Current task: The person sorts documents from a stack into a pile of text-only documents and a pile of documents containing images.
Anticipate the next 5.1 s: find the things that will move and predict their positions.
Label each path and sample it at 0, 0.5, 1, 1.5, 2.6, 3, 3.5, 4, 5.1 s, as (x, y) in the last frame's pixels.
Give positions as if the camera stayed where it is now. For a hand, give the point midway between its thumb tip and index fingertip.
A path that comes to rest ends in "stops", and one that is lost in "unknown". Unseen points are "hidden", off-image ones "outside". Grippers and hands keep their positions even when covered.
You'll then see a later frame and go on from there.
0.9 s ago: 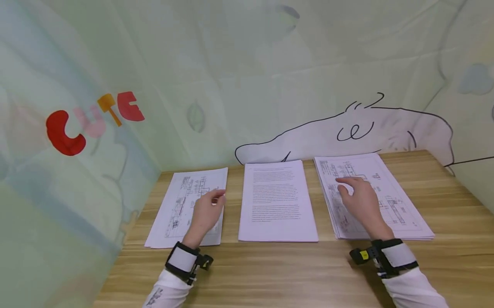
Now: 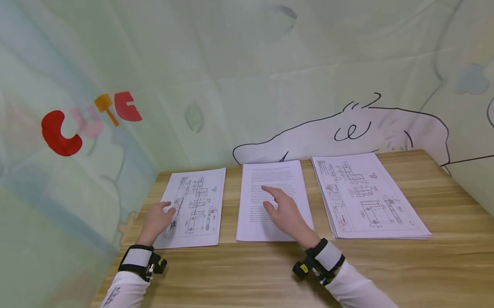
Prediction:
technical drawing sheet with red lines: (190, 206) (190, 206) (191, 207) (195, 208) (223, 191) (252, 189) (292, 179) (333, 173) (358, 186)
left hand: (178, 205) (173, 214) (177, 215) (180, 214) (207, 201) (234, 197) (274, 191) (308, 189) (330, 199)
right hand: (268, 195) (235, 203) (224, 208) (225, 209) (251, 200) (279, 187) (323, 180) (363, 177) (397, 184)

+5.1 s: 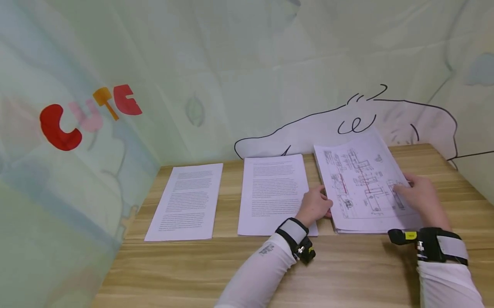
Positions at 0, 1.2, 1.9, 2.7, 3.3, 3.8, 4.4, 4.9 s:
left hand: (333, 194) (329, 193) (275, 196) (207, 209) (185, 211) (174, 208) (181, 211) (180, 210)
right hand: (402, 179) (376, 169) (327, 174) (276, 180) (242, 194) (225, 204) stops

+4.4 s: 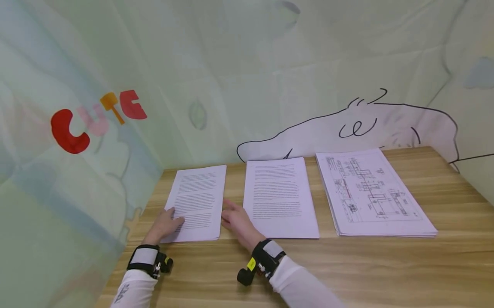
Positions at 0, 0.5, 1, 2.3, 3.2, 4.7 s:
text-only sheet: (194, 203) (196, 205) (200, 203) (202, 197) (225, 169) (278, 188)
left hand: (184, 213) (183, 212) (187, 212) (187, 201) (203, 174) (253, 195)
right hand: (229, 207) (229, 206) (226, 208) (232, 208) (266, 175) (308, 187)

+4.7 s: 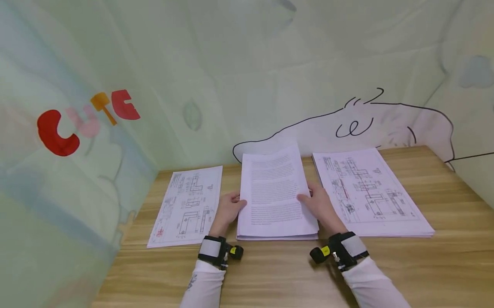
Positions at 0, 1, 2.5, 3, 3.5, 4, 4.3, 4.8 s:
technical drawing sheet with red stamp: (188, 205) (188, 205) (188, 205) (197, 203) (197, 205) (196, 204) (197, 198) (230, 188)
left hand: (250, 196) (242, 197) (177, 210) (182, 206) (177, 207) (175, 210) (176, 203) (209, 195)
right hand: (305, 187) (309, 186) (231, 204) (219, 206) (231, 198) (235, 198) (239, 192) (256, 186)

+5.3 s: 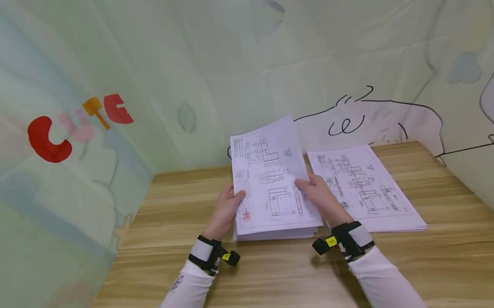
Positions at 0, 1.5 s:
technical drawing sheet with red stamp: (272, 179) (354, 181)
left hand: (248, 184) (325, 186)

